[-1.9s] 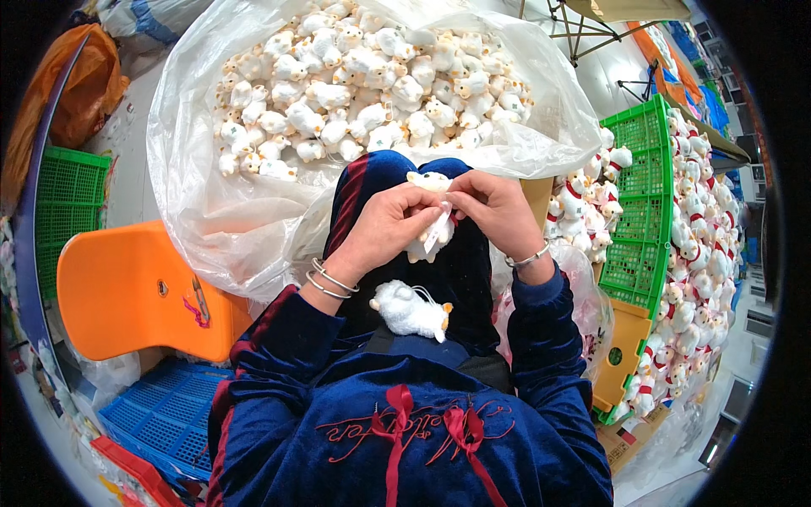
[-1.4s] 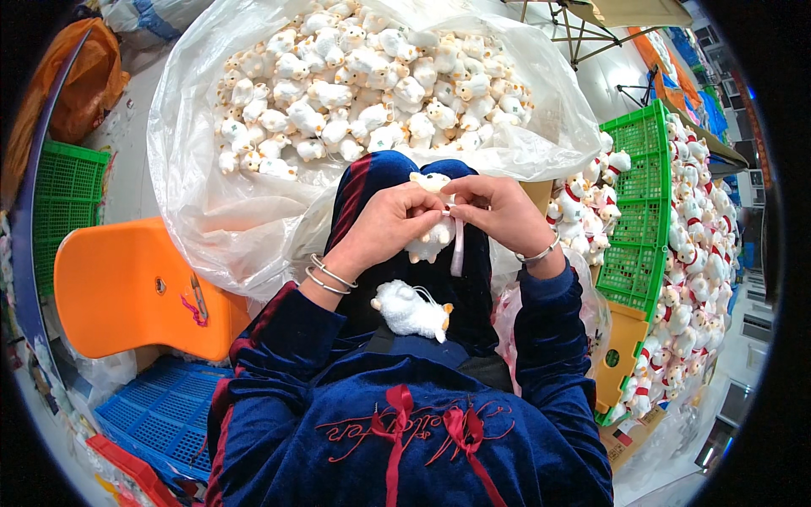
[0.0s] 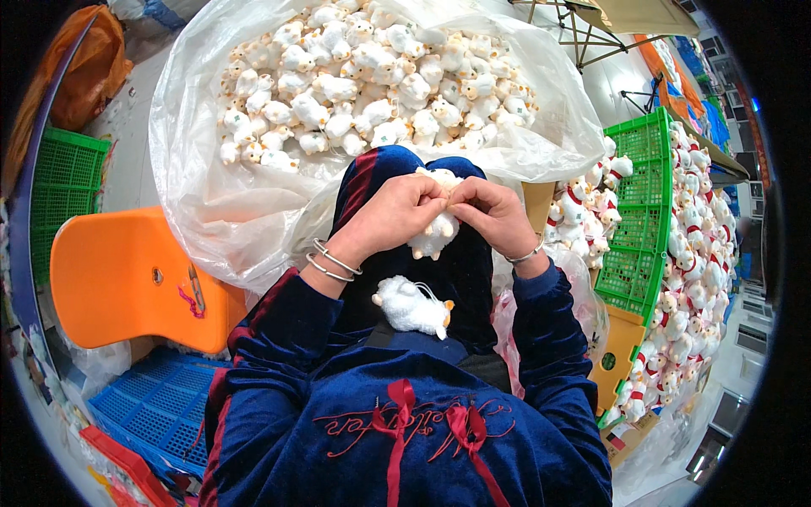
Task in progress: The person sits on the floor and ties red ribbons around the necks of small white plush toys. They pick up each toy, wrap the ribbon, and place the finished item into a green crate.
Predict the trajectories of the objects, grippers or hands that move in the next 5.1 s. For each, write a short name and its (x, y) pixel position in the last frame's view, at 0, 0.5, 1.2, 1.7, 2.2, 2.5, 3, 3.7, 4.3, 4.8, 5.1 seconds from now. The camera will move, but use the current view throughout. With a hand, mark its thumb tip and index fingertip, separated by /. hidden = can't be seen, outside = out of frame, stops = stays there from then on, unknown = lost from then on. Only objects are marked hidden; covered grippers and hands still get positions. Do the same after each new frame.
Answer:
left hand: (443, 204)/(439, 208) (443, 206)/(437, 208) (441, 209)/(438, 208) (438, 211)/(437, 213) (436, 209)/(433, 212) (435, 208)/(432, 209) (430, 207)/(425, 210) (439, 209)/(426, 209) (433, 197)/(419, 206) (443, 203)/(430, 209) unknown
right hand: (450, 208)/(450, 205) (448, 208)/(450, 202) (449, 215)/(453, 208) (447, 217)/(450, 211) (445, 222)/(447, 214) (444, 222)/(446, 215) (450, 218)/(452, 210) (465, 189)/(460, 210) (465, 218)/(463, 210) (458, 213)/(455, 215) (487, 207)/(476, 200)

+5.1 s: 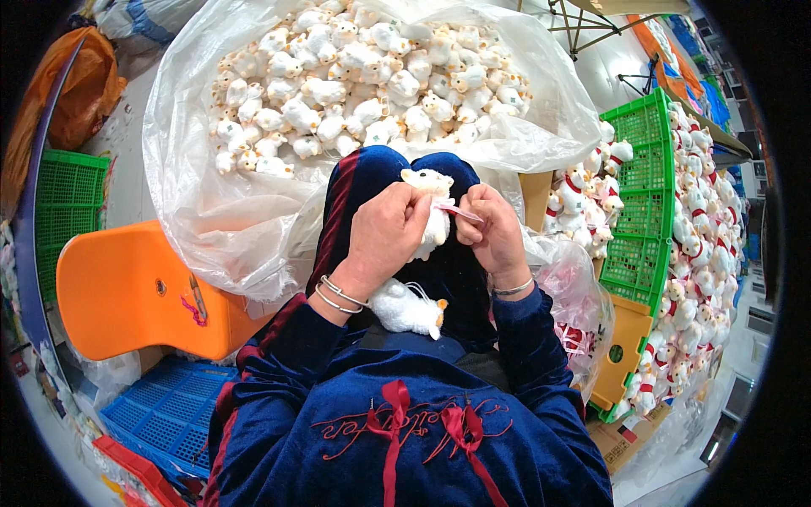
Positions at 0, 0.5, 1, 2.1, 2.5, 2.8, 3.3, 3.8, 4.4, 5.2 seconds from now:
small white plush toy: (430, 214) (430, 215) (430, 214) (439, 216) (433, 216) (427, 218) (426, 218) (424, 218) (414, 218) (417, 220)
red scarf with pale pink ribbon: (444, 207) (443, 206) (441, 204) (452, 215) (438, 210) (429, 207) (429, 210) (427, 211) (413, 214) (419, 217)
right hand: (475, 202)/(464, 195) (451, 207)/(448, 207) (445, 202)/(445, 207) (457, 208)/(462, 218) (445, 200)/(446, 213) (440, 204)/(438, 207) (442, 205)/(440, 214) (438, 206)/(436, 214) (434, 215)/(430, 216) (437, 207)/(434, 217)

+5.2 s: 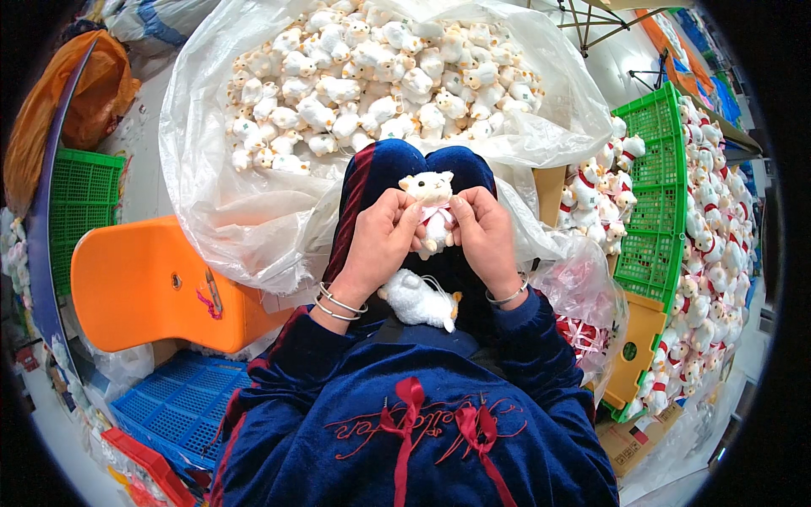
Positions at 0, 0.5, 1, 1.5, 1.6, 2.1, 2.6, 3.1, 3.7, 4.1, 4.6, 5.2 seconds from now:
small white plush toy: (432, 213) (433, 214) (434, 217) (428, 215) (423, 213) (617, 186) hidden hidden hidden hidden hidden hidden
small white plush toy: (419, 300) (419, 300) (419, 300) (419, 300) (419, 300) (419, 300) (408, 291) (465, 215) (478, 247) (419, 235) (393, 240) (401, 249)
left hand: (418, 206)/(416, 216) (435, 209)/(415, 217) (432, 215)/(415, 220) (420, 214)/(411, 216) (414, 213)/(405, 217) (417, 208)/(415, 206) (420, 214)/(419, 217) (448, 273)/(448, 278) (470, 275)/(467, 244) (420, 252)/(420, 219) (397, 244)/(393, 212) unknown
right hand: (452, 200)/(449, 209) (446, 205)/(445, 214) (449, 206)/(444, 218) (446, 206)/(448, 212) (440, 204)/(443, 212) (658, 209)/(665, 206) (415, 326)/(422, 286) (469, 247)/(467, 217) (508, 247)/(511, 223) (562, 321)/(573, 314) (598, 332)/(593, 336) (624, 324)/(616, 322)

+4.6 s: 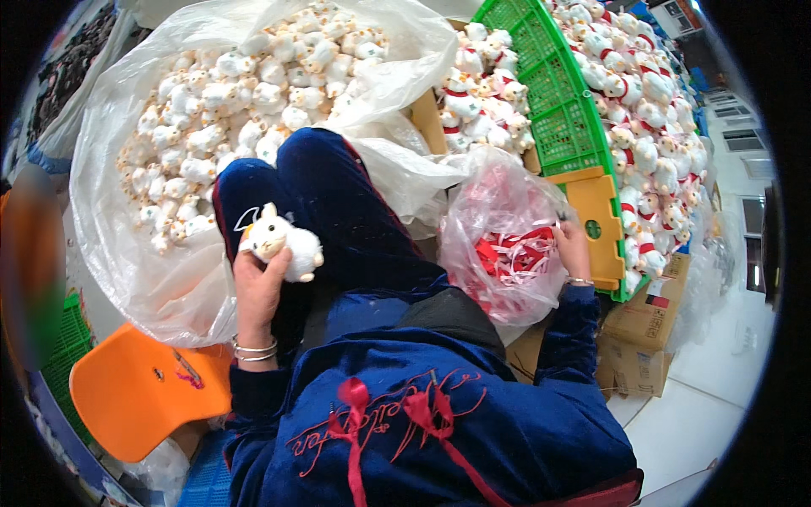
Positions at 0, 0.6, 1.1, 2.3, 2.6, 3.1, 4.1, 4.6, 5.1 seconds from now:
small white plush toy: (284, 246) (291, 250) (298, 254) (338, 259) (334, 257) (344, 259) stops
red scarf with pale pink ribbon: hidden (553, 224) (575, 225) (311, 204) hidden hidden (373, 247) (341, 256) (345, 256)
right hand: (554, 228)/(552, 235) (572, 208)/(564, 210) (606, 192)/(594, 202) (357, 231)/(339, 212) (354, 259)/(345, 236) (357, 284)/(356, 247) (355, 275)/(367, 247) (368, 241)/(374, 239) (378, 252)/(385, 247)

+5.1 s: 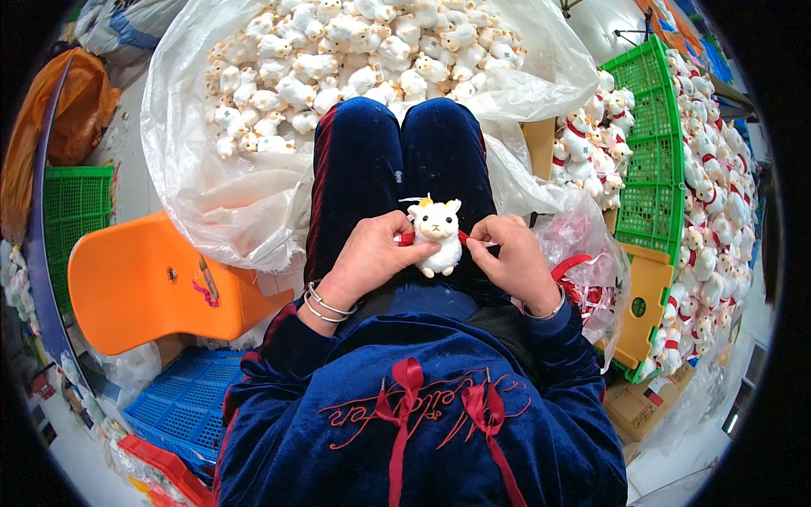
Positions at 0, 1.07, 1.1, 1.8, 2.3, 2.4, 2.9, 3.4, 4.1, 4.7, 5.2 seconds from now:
red scarf with pale pink ribbon: (435, 237) (433, 225) (433, 225) (420, 225) (418, 216) (421, 211) (449, 207) (452, 211) (447, 215) (450, 217) (444, 212)
left hand: (427, 249)/(409, 242) (425, 230)/(419, 226) (425, 228)/(420, 224) (432, 213)/(432, 207) (444, 222)/(446, 211) (446, 219)/(446, 210) (443, 217)/(442, 209) (440, 219)/(437, 211) (441, 221)/(436, 212) (443, 223)/(442, 210) (442, 215)/(440, 209)
right hand: (469, 246)/(476, 245) (439, 229)/(441, 220) (439, 230)/(439, 219) (439, 231)/(434, 223) (439, 210)/(430, 206) (454, 195)/(439, 189) (465, 187)/(467, 190) (497, 205)/(491, 201) (466, 219)/(465, 227) (456, 230)/(454, 237) (445, 214)/(457, 205)

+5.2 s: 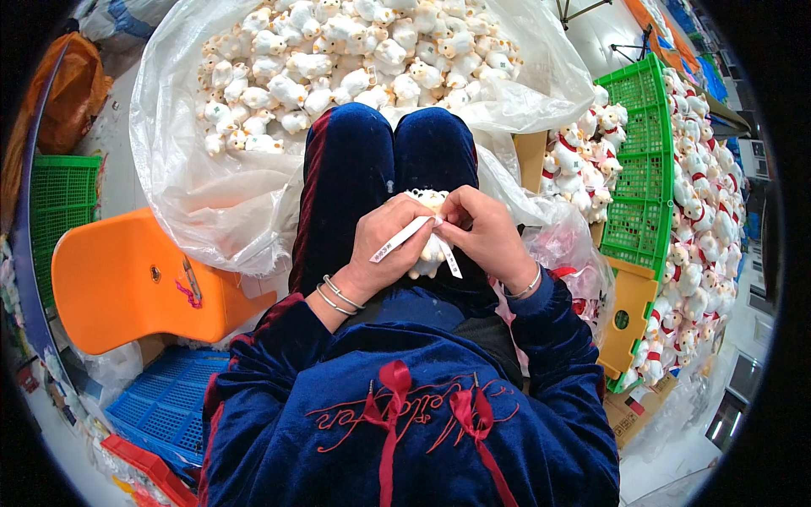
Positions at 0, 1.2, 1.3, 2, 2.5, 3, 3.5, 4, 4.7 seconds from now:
red scarf with pale pink ribbon: (433, 223) (441, 233) (441, 233) (433, 228) (414, 227) (419, 242) (431, 231) (434, 227) (441, 224)
left hand: (431, 226)/(430, 219) (434, 250)/(431, 240) (432, 250)/(429, 241) (423, 245)/(417, 234) (417, 234)/(413, 225) (409, 241)/(412, 236) (426, 239)/(426, 235) (430, 241)/(430, 238) (439, 236)/(441, 226)
right hand: (435, 225)/(447, 217) (477, 227)/(486, 232) (478, 225)/(487, 229) (469, 202)/(476, 228) (432, 225)/(444, 225) (422, 239)/(424, 229) (434, 234)/(435, 227) (441, 231)/(439, 232) (448, 226)/(441, 226)

